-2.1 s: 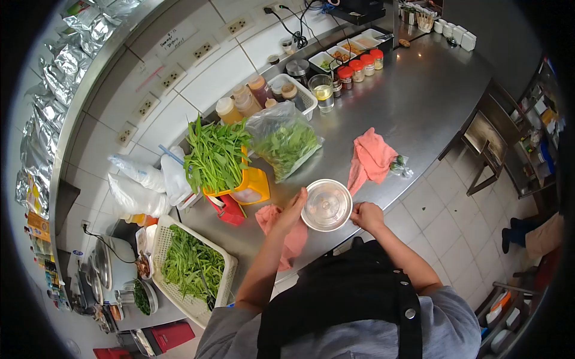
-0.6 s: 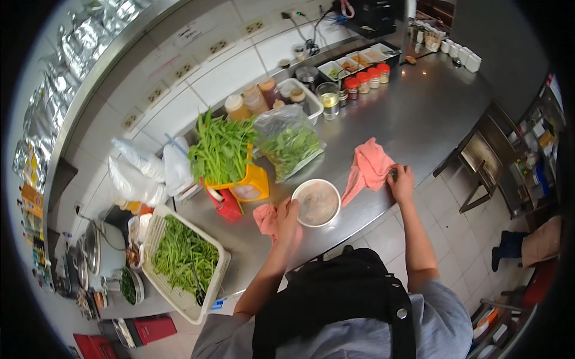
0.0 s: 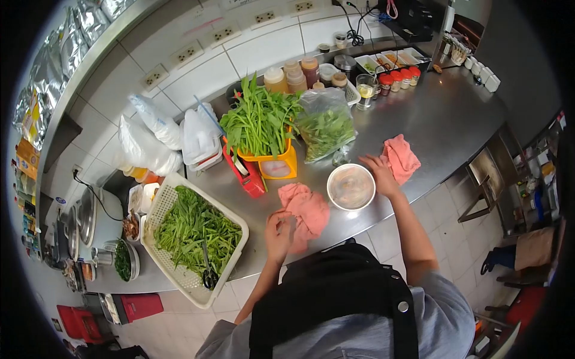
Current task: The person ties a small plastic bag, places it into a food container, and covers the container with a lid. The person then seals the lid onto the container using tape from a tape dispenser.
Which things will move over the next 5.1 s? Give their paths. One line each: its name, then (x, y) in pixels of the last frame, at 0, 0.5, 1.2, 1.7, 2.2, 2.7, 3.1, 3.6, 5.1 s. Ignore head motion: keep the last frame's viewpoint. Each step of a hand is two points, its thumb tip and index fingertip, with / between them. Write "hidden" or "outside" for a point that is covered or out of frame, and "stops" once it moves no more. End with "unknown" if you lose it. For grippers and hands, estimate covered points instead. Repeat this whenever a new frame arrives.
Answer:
white lidded soup container: (350, 187) (350, 187) (350, 187) (350, 187) (350, 187) (350, 187) (350, 187) (350, 187) (388, 190)
small tied plastic bag of herbs: (341, 158) (360, 156) (342, 179) (352, 178) (352, 178) (352, 178) (352, 178) (352, 178) (391, 186)
strip of clear tape: hidden hidden hidden hidden (285, 264) (292, 264) (307, 250) (379, 187) hidden
left hand: (288, 221)/(289, 214) (274, 228)/(276, 223) (253, 227)/(256, 221) (230, 190)/(233, 189) (252, 182)/(247, 193) (253, 187)/(246, 194) (247, 188)/(241, 188) (314, 167)/(300, 162) (371, 189)/(368, 178)
right hand: (367, 174)/(362, 158) (359, 167)/(356, 159) (326, 178)/(317, 165) (240, 176)/(244, 182) (293, 278)/(293, 278) (298, 272)/(298, 272) (317, 260)/(319, 259) (389, 191)/(399, 200) (405, 203)/(393, 195)

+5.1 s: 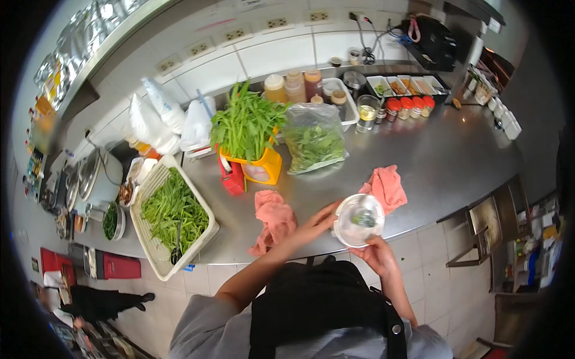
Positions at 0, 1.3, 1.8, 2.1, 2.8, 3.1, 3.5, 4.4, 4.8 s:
white lidded soup container: (358, 221) (417, 159) stops
small tied plastic bag of herbs: (364, 217) (422, 154) stops
pink cloth: (273, 219) (269, 219) (284, 215) (297, 203) (297, 203) (297, 203) (297, 203) (271, 218) (262, 219)
clear round plastic lid: hidden hidden hidden hidden hidden (505, 13) (409, 144) (350, 148) (311, 176)
left hand: (335, 216)/(339, 203) (236, 242)/(237, 239) (298, 203)/(297, 200) (351, 185)/(351, 180) (379, 165)/(381, 160) (390, 171)/(393, 165) (397, 143)/(389, 132) (308, 206)/(294, 190) (196, 274)/(198, 271)
right hand: (368, 239)/(361, 227) (282, 224)/(277, 212) (470, 3)/outside unknown

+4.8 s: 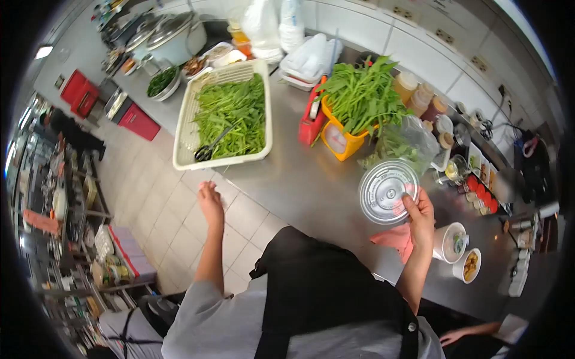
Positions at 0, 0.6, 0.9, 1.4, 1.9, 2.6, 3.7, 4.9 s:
pink cloth: (309, 182) (298, 175) stops
clear round plastic lid: (389, 191) (437, 237) (470, 285) (469, 265) (440, 270) (341, 207) (320, 196) (340, 207)
white paper bowl of fried food: (468, 266) (468, 266) (468, 266) (468, 266) (439, 271) (341, 208) stops
squeeze bottle of dark sauce: (443, 147) (443, 147) (443, 147) (443, 147) (443, 147) (443, 147) (452, 156) (438, 118)
left hand: (213, 184)/(216, 183) (329, 211)/(340, 197) (356, 222)/(367, 215) (426, 272)/(442, 276) (439, 258)/(447, 251) (324, 191)/(331, 182) (317, 187)/(321, 174) (326, 194)/(334, 182)
right hand: (405, 196)/(405, 186) (457, 244)/(455, 238) (477, 294)/(478, 290) (482, 261)/(480, 259) (454, 272)/(453, 270) (424, 173)/(424, 171) (455, 152)/(445, 141) (426, 118)/(438, 110)

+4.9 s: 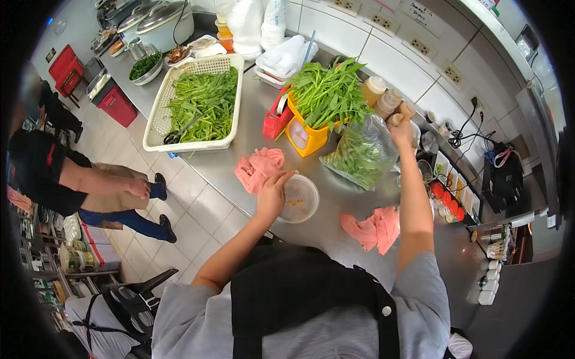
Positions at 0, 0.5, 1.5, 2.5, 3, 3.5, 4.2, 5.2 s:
pink cloth: (258, 169) (258, 169) (260, 166) (243, 165) (238, 156) (234, 156) (224, 166) (224, 166)
squeeze bottle of dark sauce: (403, 121) (407, 147) stops
left hand: (283, 185)/(291, 173) (309, 199)/(298, 172) (264, 175)/(267, 166) (257, 133)/(263, 133) (238, 167)/(244, 167) (244, 154)/(251, 154) (268, 139)/(273, 137) (274, 143)/(265, 135)
right hand: (391, 121)/(404, 115) (322, 179)/(319, 175) (274, 124)/(282, 118) (267, 129)/(272, 127) (272, 111)/(274, 113) (281, 114)/(281, 116) (276, 121)/(277, 122) (303, 136)/(318, 127)

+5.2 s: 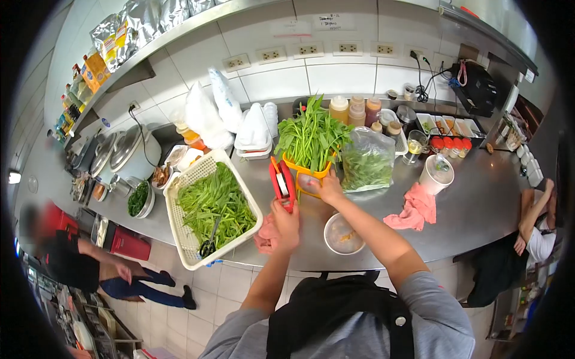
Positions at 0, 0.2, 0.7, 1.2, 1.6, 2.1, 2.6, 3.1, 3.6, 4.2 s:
red tape dispenser: (283, 186) (284, 204) (292, 225) (292, 224) (293, 225) (293, 224) (294, 224) (291, 221) (294, 221) (296, 226)
clear round plastic lid: (345, 233) (345, 233) (345, 233) (345, 233) (345, 233) (345, 233) (346, 232) (369, 213) stops
white paper bowl of fried food: (345, 233) (345, 233) (345, 233) (345, 233) (345, 233) (345, 233) (345, 233) (369, 215) stops
blue plastic ruler: (271, 115) (271, 115) (263, 163) (288, 138) (379, 212) (375, 198) (396, 221) stops
left hand: (296, 202)/(285, 201) (303, 222)/(290, 221) (297, 240)/(289, 232) (288, 224)/(278, 218) (297, 218)/(282, 214) (292, 210)/(282, 208) (294, 212)/(286, 208) (293, 216)/(283, 211) (293, 209)/(286, 207) (296, 216)/(291, 210)
right hand: (313, 182)/(319, 167) (313, 192)/(318, 182) (271, 198)/(275, 187) (320, 168)/(321, 160) (388, 229)/(395, 223) (366, 217)/(372, 199) (333, 230)/(333, 215) (300, 256)/(308, 238) (304, 253)/(308, 233) (318, 220)/(319, 204)

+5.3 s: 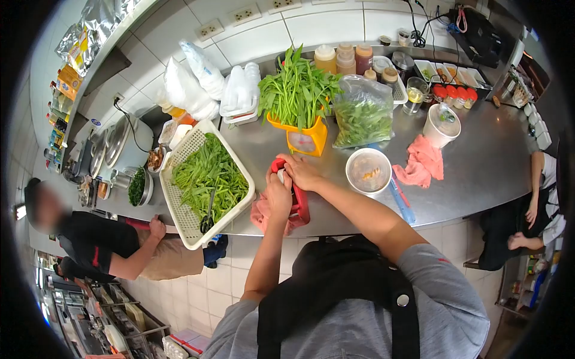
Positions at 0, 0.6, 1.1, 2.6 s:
right hand: (286, 166)/(280, 156) (290, 183)/(282, 153) (292, 198)/(279, 155) (295, 191)/(288, 156)

